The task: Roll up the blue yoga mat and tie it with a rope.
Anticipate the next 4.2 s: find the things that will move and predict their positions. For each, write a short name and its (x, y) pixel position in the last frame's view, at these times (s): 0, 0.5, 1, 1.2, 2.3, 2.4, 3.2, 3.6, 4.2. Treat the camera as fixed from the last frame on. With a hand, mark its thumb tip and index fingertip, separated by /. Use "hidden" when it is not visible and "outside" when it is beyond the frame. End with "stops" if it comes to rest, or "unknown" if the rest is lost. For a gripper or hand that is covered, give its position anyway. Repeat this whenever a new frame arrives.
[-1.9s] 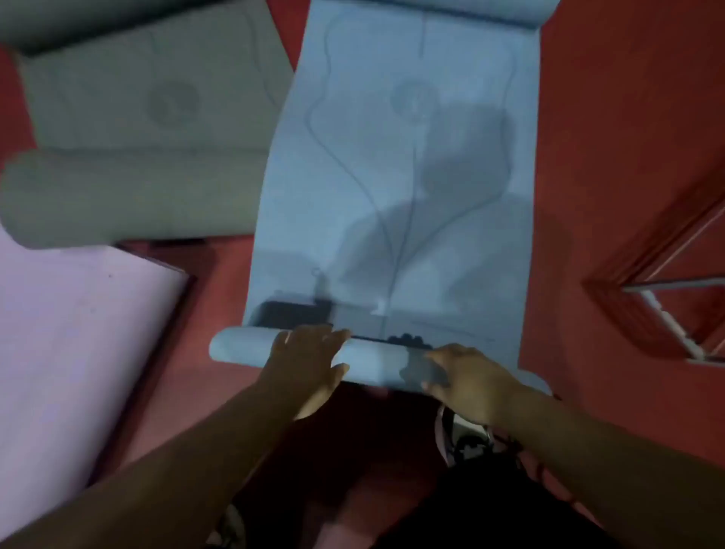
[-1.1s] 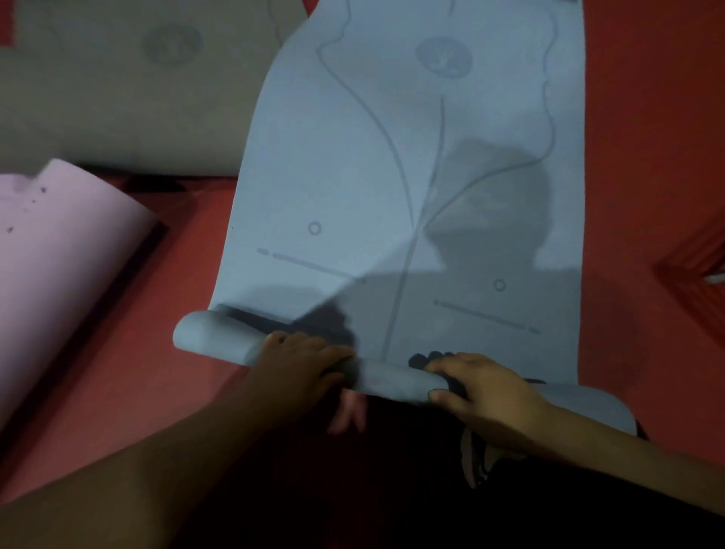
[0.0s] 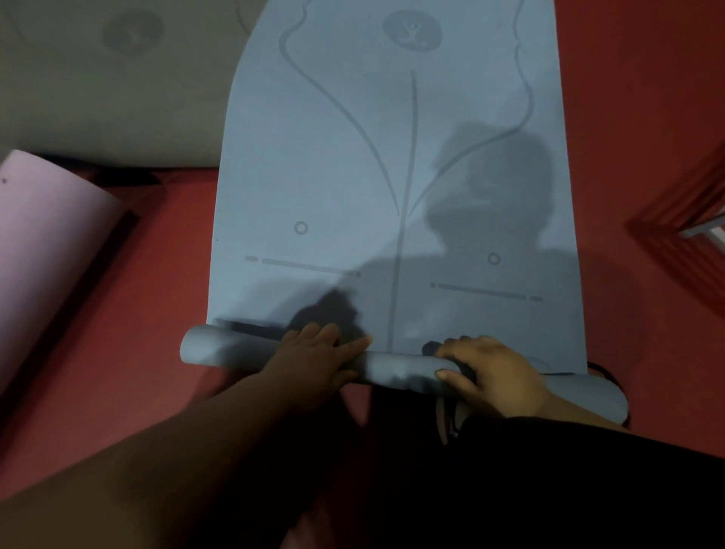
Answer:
blue yoga mat: (399, 221) (399, 218) (398, 214) (398, 212) (402, 197) (403, 195) (404, 184) (403, 180) (404, 175)
left hand: (359, 374)/(367, 334) (353, 360)/(359, 326) (346, 351)/(352, 333) (354, 341)/(360, 321) (343, 338)/(350, 307) (347, 326)/(355, 294) (351, 309)/(361, 282) (344, 318)/(354, 300) (346, 311)/(353, 272)
right hand: (439, 372)/(431, 357) (439, 369)/(429, 347) (439, 372)/(427, 333) (440, 354)/(423, 324) (440, 340)/(431, 315) (437, 347)/(433, 312) (442, 334)/(436, 298) (444, 321)/(437, 287) (449, 310)/(440, 276)

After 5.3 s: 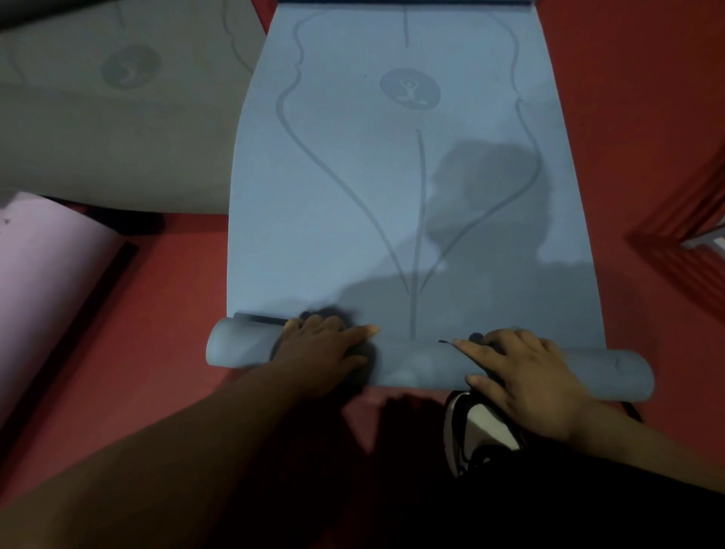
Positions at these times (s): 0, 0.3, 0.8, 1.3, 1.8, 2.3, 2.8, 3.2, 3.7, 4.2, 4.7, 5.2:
blue yoga mat: (415, 217) (414, 216) (415, 209) (417, 207) (415, 200) (420, 198) (427, 214) (426, 213) (428, 210) (424, 209) (423, 204) (422, 196)
left hand: (364, 355)/(374, 320) (367, 373)/(366, 340) (370, 354)/(371, 318) (368, 346)/(370, 311) (365, 348)/(366, 315) (371, 336)/(374, 298) (375, 363)/(381, 325) (373, 381)/(376, 337) (376, 364)/(381, 320) (379, 357)/(387, 316) (378, 351)/(386, 305) (377, 351)/(390, 296)
right hand: (471, 377)/(458, 339) (473, 358)/(451, 325) (461, 363)/(453, 323) (458, 366)/(456, 322) (460, 347)/(451, 303) (458, 342)/(446, 303) (468, 379)/(456, 332) (469, 370)/(453, 328) (465, 375)/(457, 325) (462, 371)/(462, 326) (464, 355)/(455, 310) (466, 347)/(462, 303)

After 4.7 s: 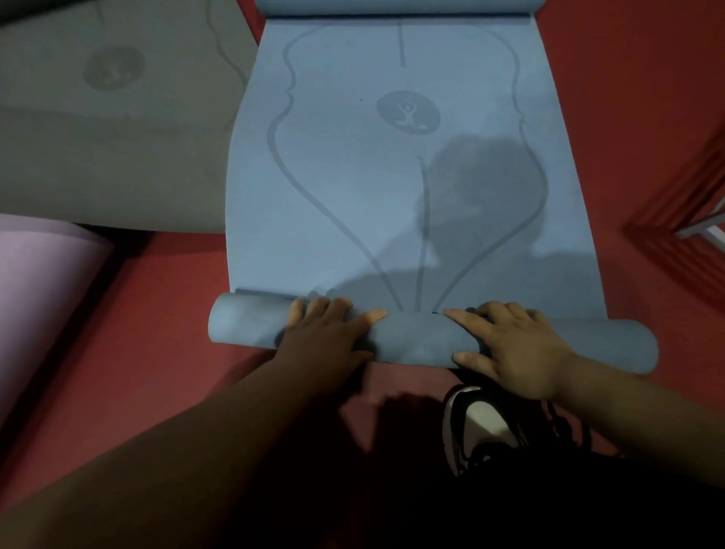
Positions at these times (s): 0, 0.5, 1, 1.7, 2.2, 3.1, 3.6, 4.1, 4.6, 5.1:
blue yoga mat: (415, 200) (413, 192) (415, 182) (413, 177) (414, 170) (433, 198) (433, 195) (429, 190) (430, 184) (431, 179)
left hand: (374, 351)/(380, 304) (373, 351)/(384, 294) (377, 331)/(383, 284) (375, 330)/(387, 271) (373, 320)/(381, 275) (383, 360)/(389, 314) (390, 358)/(390, 310) (383, 361)/(387, 318) (390, 358)/(396, 305) (390, 333)/(395, 284)
right hand: (460, 352)/(450, 306) (462, 344)/(457, 299) (462, 338)/(461, 296) (466, 330)/(464, 293) (465, 326)/(461, 280) (475, 369)/(463, 324) (469, 367)/(469, 326) (471, 356)/(466, 311) (471, 344)/(467, 301) (470, 342)/(472, 302)

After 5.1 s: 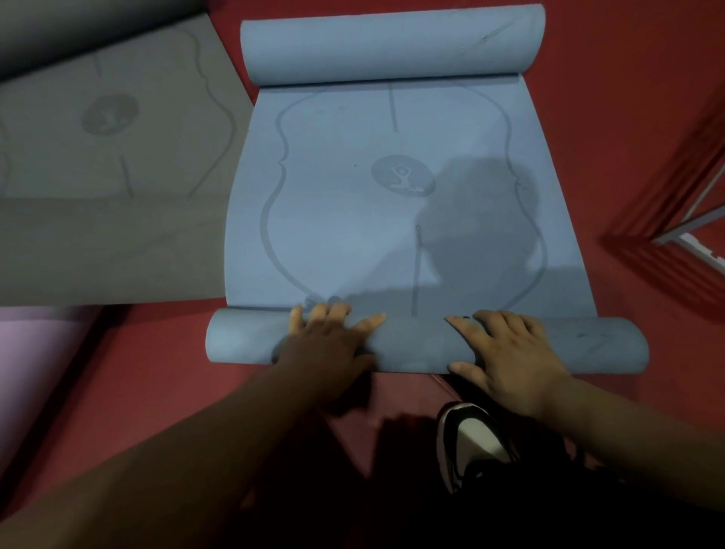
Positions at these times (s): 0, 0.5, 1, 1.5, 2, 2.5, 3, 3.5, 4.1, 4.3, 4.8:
blue yoga mat: (408, 206) (409, 203) (406, 199) (406, 194) (406, 192) (429, 237) (431, 234) (427, 234) (422, 230) stops
left hand: (377, 355)/(380, 307) (375, 349)/(378, 302) (374, 356)/(377, 311) (372, 344)/(377, 293) (368, 342)/(372, 292) (387, 390)/(394, 339) (391, 387)/(393, 337) (390, 389)/(391, 335) (387, 388)/(387, 335) (386, 372)/(389, 318) (386, 377)/(386, 326)
right hand: (455, 361)/(457, 320) (458, 365)/(463, 319) (457, 339)/(456, 299) (465, 335)/(462, 295) (461, 331)/(459, 286) (484, 393)/(468, 341) (478, 392)/(468, 339) (474, 387)/(469, 332) (471, 379)/(466, 324) (465, 383)/(467, 333) (469, 371)/(465, 316)

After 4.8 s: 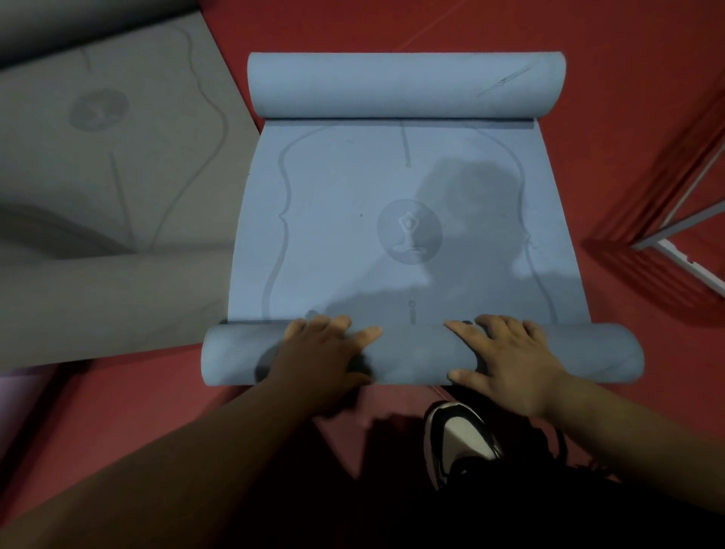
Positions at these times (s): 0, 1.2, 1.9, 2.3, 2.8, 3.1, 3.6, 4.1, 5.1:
blue yoga mat: (412, 229) (412, 217) (412, 212) (412, 207) (411, 201) (412, 197) (422, 202) (443, 259) (444, 260)
left hand: (374, 376)/(376, 326) (371, 364)/(366, 314) (369, 356)/(364, 302) (371, 334)/(369, 282) (359, 340)/(353, 286) (362, 326)/(356, 270) (367, 327)/(361, 277) (389, 378)/(388, 327) (391, 383)/(393, 329)
right hand: (456, 370)/(453, 317) (452, 342)/(447, 297) (451, 331)/(455, 290) (451, 334)/(461, 292) (451, 327)/(457, 279) (454, 321)/(457, 278) (454, 322)/(453, 278) (483, 380)/(466, 334) (470, 390)/(469, 336)

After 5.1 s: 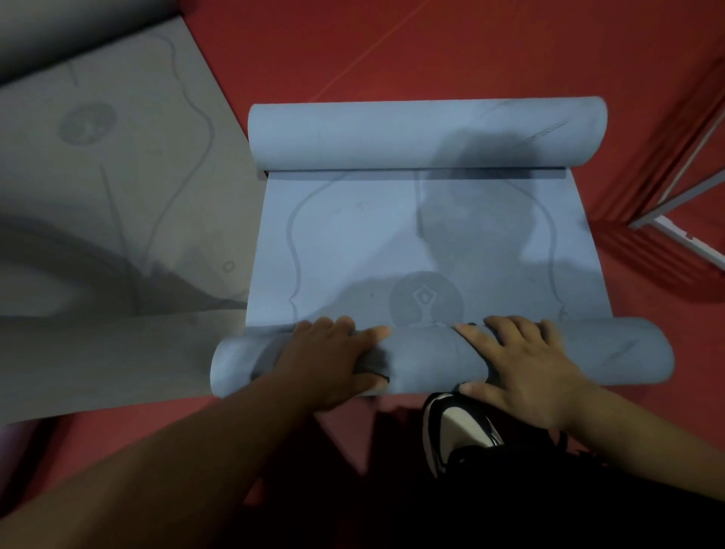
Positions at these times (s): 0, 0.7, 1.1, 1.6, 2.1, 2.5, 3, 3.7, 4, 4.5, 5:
blue yoga mat: (432, 251) (428, 243) (428, 241) (427, 233) (428, 228) (427, 226) (429, 222) (428, 215) (431, 215) (440, 235) (445, 290)
left hand: (383, 378)/(384, 323) (378, 360)/(382, 307) (376, 369)/(376, 318) (377, 347)/(379, 294) (373, 341)/(374, 289) (368, 344)/(370, 292) (371, 320)/(371, 268) (367, 323)/(365, 267) (368, 329)/(369, 269) (374, 335)/(374, 287) (373, 367)/(383, 316)
right hand: (462, 380)/(461, 326) (458, 351)/(454, 307) (455, 340)/(451, 296) (450, 341)/(452, 290) (447, 343)/(454, 290) (451, 327)/(454, 274) (454, 322)/(459, 272) (457, 310)/(455, 260) (457, 305)/(453, 256) (464, 329)/(459, 276) (469, 369)/(460, 320)

